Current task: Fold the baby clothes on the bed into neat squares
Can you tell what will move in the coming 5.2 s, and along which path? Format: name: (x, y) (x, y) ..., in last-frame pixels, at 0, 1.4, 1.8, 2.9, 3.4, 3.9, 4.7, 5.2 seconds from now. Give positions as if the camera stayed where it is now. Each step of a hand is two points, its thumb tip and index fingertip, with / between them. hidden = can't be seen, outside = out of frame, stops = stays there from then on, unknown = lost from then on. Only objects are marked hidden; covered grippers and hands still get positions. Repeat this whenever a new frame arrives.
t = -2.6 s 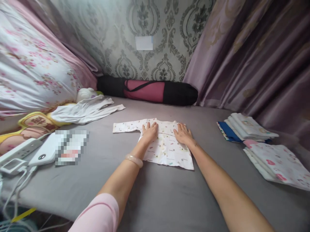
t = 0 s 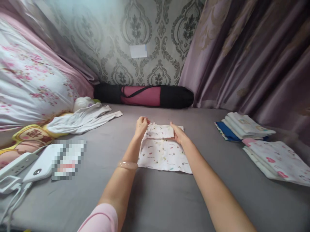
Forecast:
left hand: (146, 119)/(149, 119) (154, 132)/(153, 126) (157, 133)/(151, 126) (158, 166)/(159, 152) (158, 160)/(157, 148) (131, 169)/(137, 161) (82, 162)/(74, 160) (130, 163)/(128, 160)
right hand: (170, 123)/(166, 128) (156, 136)/(156, 128) (164, 135)/(167, 128) (166, 176)/(161, 160) (176, 157)/(172, 148) (180, 172)/(175, 166) (183, 167)/(179, 161) (189, 161)/(192, 162)

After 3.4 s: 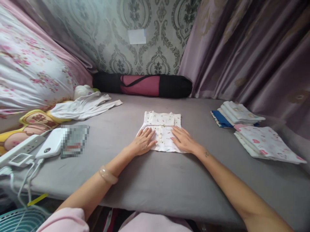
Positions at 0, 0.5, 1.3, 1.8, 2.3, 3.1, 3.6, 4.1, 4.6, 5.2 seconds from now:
white patterned baby shirt: (162, 131) (162, 131) (162, 131) (162, 131) (161, 131) (161, 132) (162, 127) (163, 119) stops
left hand: (156, 143)/(155, 133) (132, 148)/(137, 143) (87, 144)/(79, 143) (131, 144)/(129, 142) (136, 147)/(139, 143) (137, 141)/(140, 141) (138, 129)/(142, 128) (144, 110)/(147, 109) (145, 111)/(144, 110) (147, 123)/(143, 127)
right hand: (172, 140)/(169, 133) (176, 152)/(171, 148) (178, 148)/(175, 144) (184, 144)/(187, 145) (183, 150)/(180, 146) (185, 147)/(181, 147) (186, 133)/(181, 132) (182, 113)/(180, 112) (182, 114)/(180, 115) (181, 125)/(182, 130)

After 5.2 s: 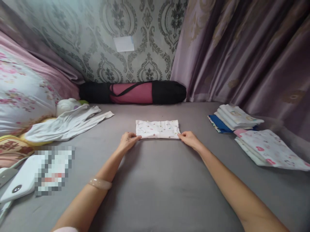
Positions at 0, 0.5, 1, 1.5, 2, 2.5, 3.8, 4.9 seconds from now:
left hand: (141, 137)/(138, 140) (145, 130)/(146, 127) (156, 130)/(154, 124) (152, 128)/(146, 122) (150, 129)/(144, 123) (146, 129)/(143, 123) (138, 128)/(140, 123) (135, 124)/(138, 121)
right hand: (179, 134)/(180, 140) (171, 127)/(169, 129) (158, 129)/(158, 124) (166, 124)/(166, 120) (169, 125)/(170, 121) (172, 125)/(173, 121) (153, 130)/(154, 124) (137, 130)/(138, 122)

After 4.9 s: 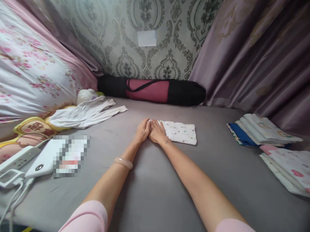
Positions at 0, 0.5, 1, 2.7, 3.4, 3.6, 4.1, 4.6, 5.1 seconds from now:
white patterned baby shirt: (172, 132) (172, 132) (172, 132) (174, 132) (175, 133) (178, 136) (187, 142) (176, 138) (173, 139)
left hand: (149, 123)/(151, 119) (157, 129)/(158, 123) (157, 131)/(158, 126) (173, 131)/(173, 127) (172, 131)/(173, 128) (175, 135)/(177, 131) (182, 140)/(183, 136) (180, 147)/(182, 141) (171, 134)/(173, 131)
right hand: (149, 128)/(150, 121) (163, 129)/(164, 122) (173, 130)/(176, 125) (191, 127)/(191, 135) (188, 133)/(189, 132) (194, 136)/(193, 134) (204, 140)/(201, 137) (180, 130)/(180, 130) (174, 131)/(174, 130)

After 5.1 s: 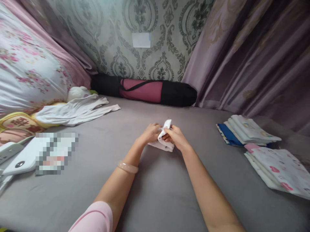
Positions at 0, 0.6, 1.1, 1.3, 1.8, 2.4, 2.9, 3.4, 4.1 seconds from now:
left hand: (162, 132)/(163, 130) (159, 127)/(153, 132) (155, 129)/(152, 124) (155, 130)/(151, 121) (153, 129)/(150, 124) (147, 123)/(145, 122) (146, 122)/(146, 122) (153, 125)/(155, 127) (155, 132)/(155, 128)
right hand: (164, 129)/(164, 128) (159, 138)/(153, 139) (165, 132)/(162, 128) (159, 134)/(161, 128) (158, 135)/(159, 130) (151, 131)/(157, 124) (142, 135)/(147, 128) (150, 142)/(158, 131) (164, 133)/(166, 126)

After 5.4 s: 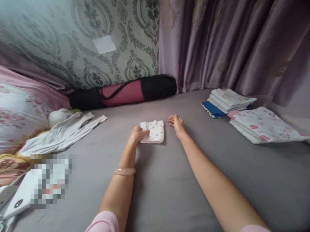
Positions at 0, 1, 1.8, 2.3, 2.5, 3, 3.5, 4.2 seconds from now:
left hand: (149, 132)/(145, 133) (151, 124)/(149, 124) (163, 127)/(159, 122) (150, 130)/(149, 125) (150, 128)/(145, 121) (158, 132)/(157, 126) (141, 129)/(135, 127) (147, 130)/(145, 124)
right hand: (176, 114)/(169, 115) (177, 116)/(172, 118) (177, 115)/(171, 118) (176, 116)/(171, 118) (175, 115)/(170, 118) (174, 116)/(169, 119) (163, 126)/(162, 128) (156, 127)/(158, 124)

